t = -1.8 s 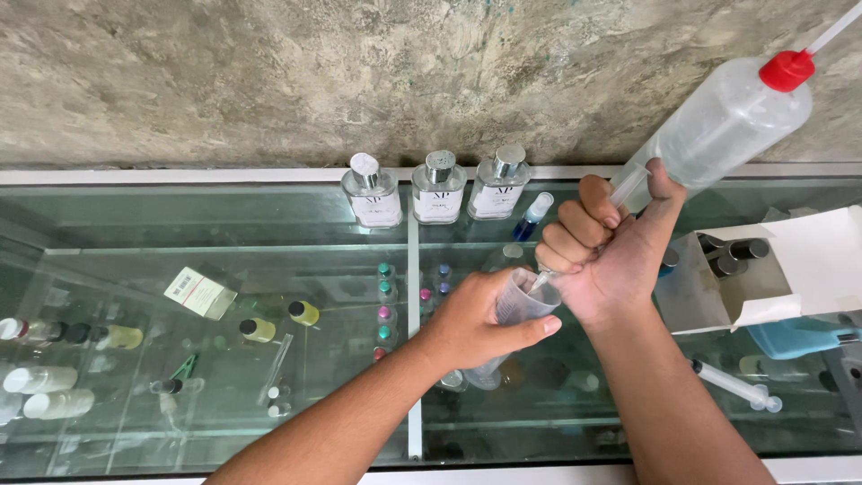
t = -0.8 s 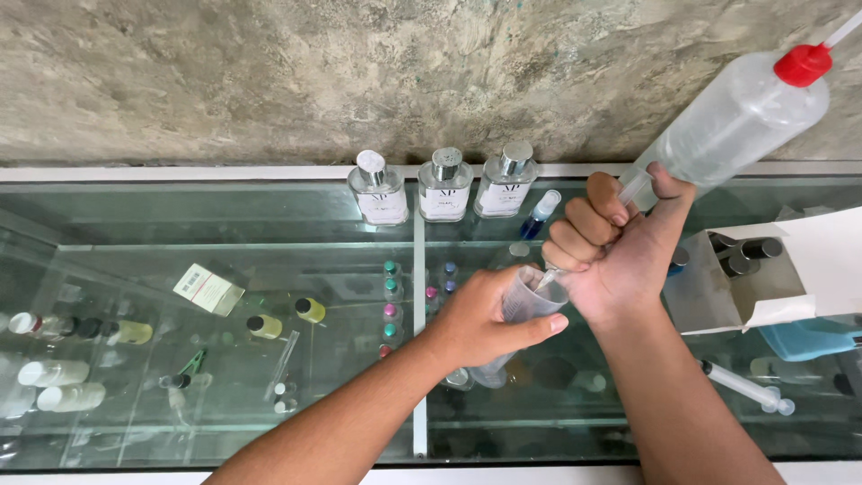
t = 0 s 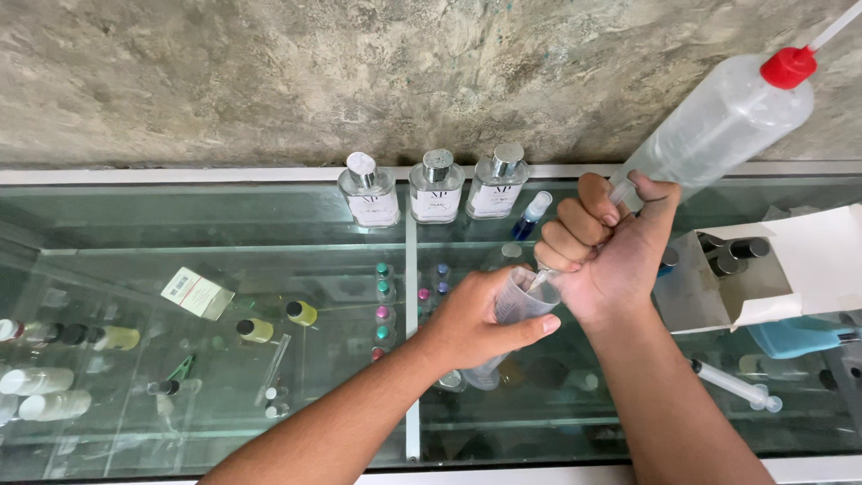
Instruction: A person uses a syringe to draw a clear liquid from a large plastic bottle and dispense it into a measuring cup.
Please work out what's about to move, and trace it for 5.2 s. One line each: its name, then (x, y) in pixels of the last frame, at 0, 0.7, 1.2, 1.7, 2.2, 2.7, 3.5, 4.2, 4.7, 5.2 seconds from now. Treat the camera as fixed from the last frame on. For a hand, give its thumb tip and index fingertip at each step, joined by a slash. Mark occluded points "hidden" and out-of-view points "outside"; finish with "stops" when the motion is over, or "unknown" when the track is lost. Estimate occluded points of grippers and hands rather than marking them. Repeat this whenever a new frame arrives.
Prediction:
clear plastic measuring cup: (512, 314) (515, 313) (515, 322) (516, 322) (518, 321) (520, 319) (515, 307) (618, 242) (611, 198) (593, 207)
clear syringe with needle: (580, 244) (585, 244) (584, 236) (594, 250) (605, 245) (606, 231) (712, 241) outside (663, 475) (620, 477)
silver perfume cap: (436, 163) (436, 163) (436, 163) (436, 163) (436, 163) (436, 163) (436, 163) (436, 163) (436, 163) (461, 217)
left hand: (552, 324)/(531, 312) (547, 330)/(529, 315) (551, 335)/(535, 317) (551, 339)/(535, 318) (551, 342)/(534, 319) (553, 337)/(536, 319) (534, 327)/(517, 270) (621, 273)/(628, 195) (604, 235)/(613, 164) (471, 190)/(464, 128)
right hand: (636, 181)/(613, 225) (624, 195)/(611, 220) (629, 176)/(614, 178) (651, 185)/(620, 196) (690, 166)/(610, 181) (647, 180)/(617, 181) (758, 221)/(719, 220) (587, 467)/(564, 446) (579, 451)/(555, 445) (562, 440)/(540, 419)

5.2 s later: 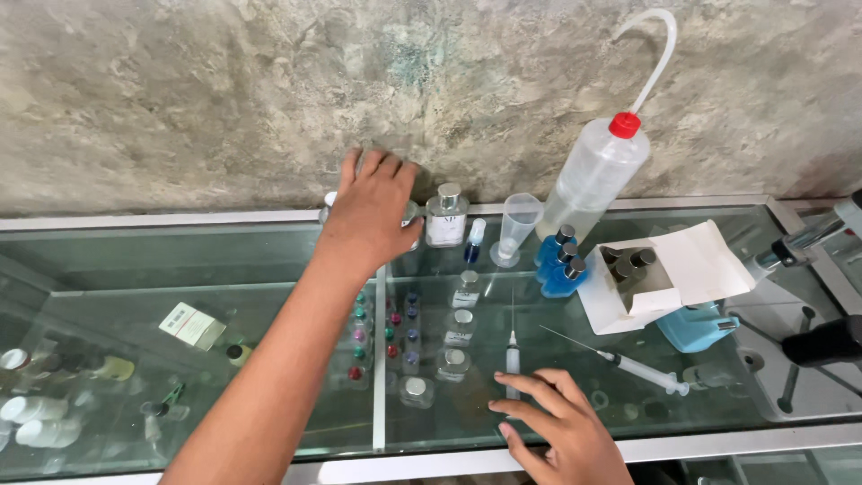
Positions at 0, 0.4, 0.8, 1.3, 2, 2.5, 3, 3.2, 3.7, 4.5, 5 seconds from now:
glass perfume bottle with white label: (411, 220) (403, 235) (443, 325) (446, 323) (451, 327) (449, 325) (444, 328) stops
silver perfume cap: (415, 241) (430, 273) (448, 312) (449, 308) (448, 309) (444, 300) (384, 275) (399, 300) stops
silver spray pump with dip tube: hidden hidden hidden hidden hidden hidden (447, 311) (447, 311) (448, 309) (394, 265) (362, 282)
left hand: (423, 220)/(415, 174) (398, 236)/(396, 206) (429, 332)/(440, 289) (450, 345)/(446, 304) (479, 325)/(460, 274) (452, 327)/(440, 286) (388, 291)/(387, 266) (397, 315)/(399, 286) (444, 321)/(462, 308) (401, 282)/(390, 256) (365, 289)/(356, 291)
right hand: (504, 422)/(488, 409) (503, 424)/(489, 399) (458, 365)/(469, 298) (451, 347)/(448, 308) (458, 345)/(454, 312) (453, 347)/(452, 311) (508, 347)/(501, 318) (494, 358)/(486, 329) (450, 345)/(453, 320) (484, 306)/(498, 285) (521, 360)/(503, 339)

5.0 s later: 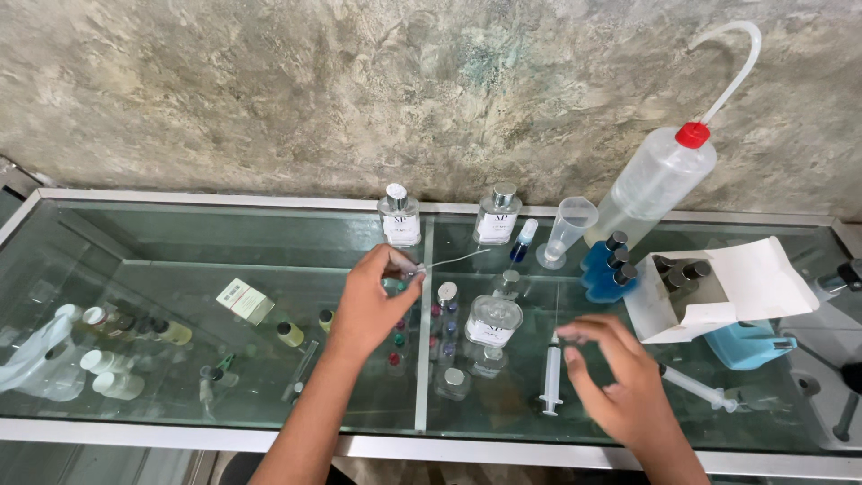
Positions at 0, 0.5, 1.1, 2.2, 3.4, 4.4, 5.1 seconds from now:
clear syringe with needle: (552, 375) (544, 366) (630, 207) (523, 216) (535, 228) (655, 337) (569, 344)
glass perfume bottle with white label: (493, 323) (493, 323) (504, 316) (521, 331) (520, 330) (511, 315) (506, 318)
silver spray pump with dip tube: (416, 271) (417, 287) stops
left hand: (420, 278)/(412, 279) (414, 296)/(430, 269) (533, 329)/(517, 306) (552, 345)/(521, 321) (552, 345)/(525, 319) (542, 336)/(521, 298) (459, 313)/(461, 277)
right hand: (569, 360)/(552, 338) (541, 422)/(515, 406) (687, 183)/(673, 185) (566, 207)/(551, 212) (587, 205)/(562, 204) (735, 373)/(728, 372) (585, 391)/(594, 371)

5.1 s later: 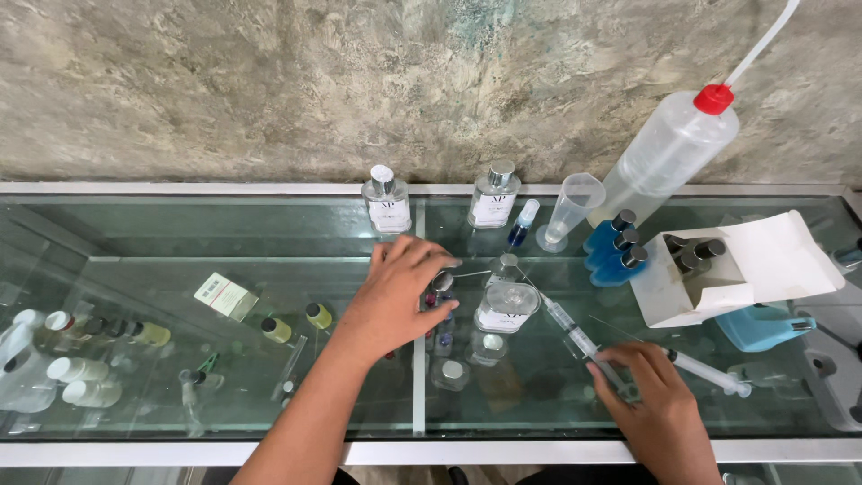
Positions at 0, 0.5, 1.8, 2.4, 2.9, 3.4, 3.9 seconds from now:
silver spray pump with dip tube: (409, 280) (409, 281) (611, 233) (642, 244) (525, 275) (499, 274) (500, 276)
left hand: (456, 305)/(456, 266) (406, 293)/(413, 274) (530, 332)/(486, 266) (542, 320)/(517, 298) (541, 316)/(520, 294) (527, 303)/(501, 291) (531, 311)/(502, 294)
right hand: (592, 381)/(601, 360) (606, 373)/(614, 354) (614, 233)/(606, 231) (633, 241)/(635, 246) (524, 276)/(513, 265) (508, 278)/(492, 261) (512, 280)/(496, 265)

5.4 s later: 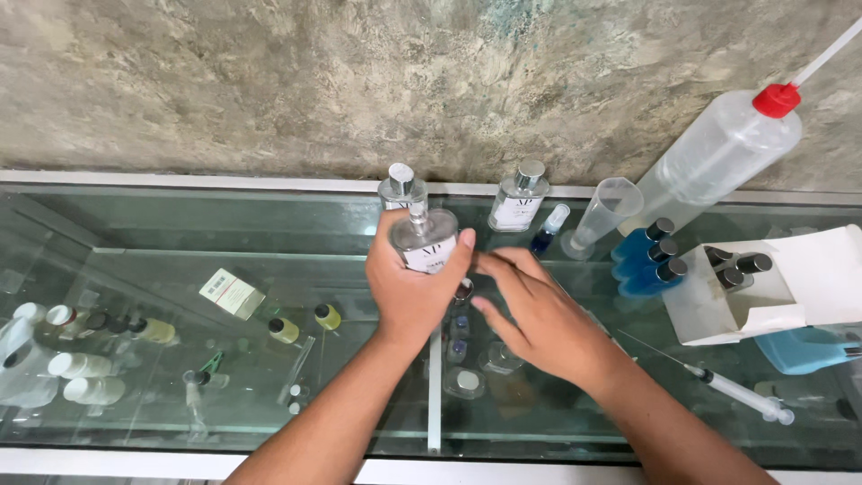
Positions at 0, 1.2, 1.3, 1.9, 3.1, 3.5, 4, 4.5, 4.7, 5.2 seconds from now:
clear plastic measuring cup: (603, 216) (603, 216) (603, 216) (603, 216) (603, 216) (615, 207) (657, 197) (516, 278) (522, 303) (529, 313)
clear syringe with needle: (598, 327) (598, 327) (598, 327) (598, 327) (598, 327) (622, 363) (646, 379) (799, 277) (814, 207) (596, 240)
glass perfume bottle with white label: (426, 244) (494, 282) (493, 283) (507, 272) (473, 209) stops
silver perfume cap: (462, 288) (518, 261) (515, 262) (515, 242) (473, 176) stops
left hand: (468, 239)/(431, 228) (517, 301)/(496, 272) (519, 301)/(495, 273) (517, 275)/(502, 249) (475, 219)/(468, 158) (622, 246)/(609, 174) (678, 229)/(682, 151) (539, 294)/(537, 267) (549, 321)/(545, 298) (559, 328)/(550, 301)
right hand: (488, 302)/(479, 265) (520, 275)/(525, 255) (518, 273)/(522, 258) (576, 251)/(570, 229) (706, 253)/(673, 235) (617, 386)/(615, 349) (652, 410)/(664, 373) outside/(857, 246) outside (674, 167)/(626, 226)

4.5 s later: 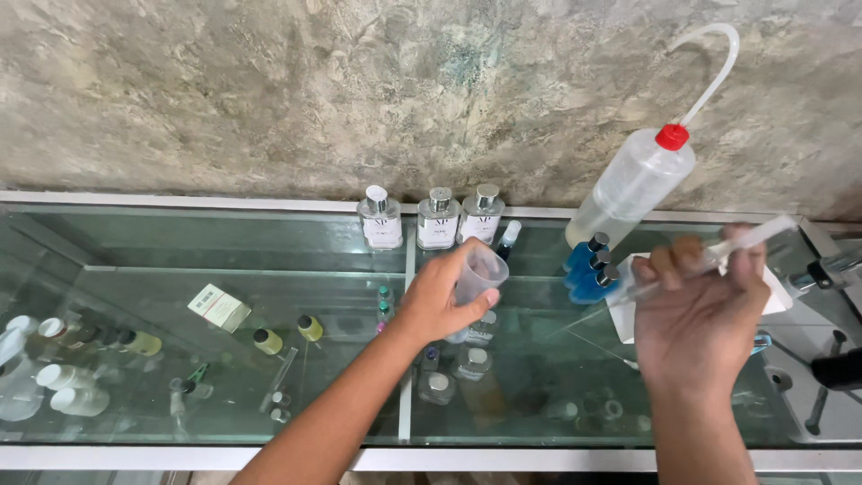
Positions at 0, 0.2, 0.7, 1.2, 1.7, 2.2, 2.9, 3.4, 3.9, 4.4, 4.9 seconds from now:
clear plastic measuring cup: (475, 282) (481, 303) (487, 312) stops
clear syringe with needle: (677, 269) (664, 215) (540, 252) (539, 250) (532, 253) (533, 256) (529, 244) (519, 243) (534, 254) (534, 258) (527, 248)
left hand: (494, 295)/(493, 272) (503, 318)/(500, 299) (512, 324)/(505, 302) (513, 322)/(505, 303) (512, 316)/(501, 304) (511, 319)/(503, 303) (509, 308)/(502, 297) (508, 309)/(501, 301) (512, 319)/(503, 305) stops
right hand: (730, 255)/(723, 247) (769, 187)/(706, 189) (597, 187)/(564, 236) (589, 193)/(563, 234) (575, 194)/(555, 231) (571, 199)/(558, 228) (565, 209)/(545, 205) (546, 198)/(524, 200) (576, 196)/(530, 210) (572, 207)/(553, 228) (559, 215)/(544, 222)

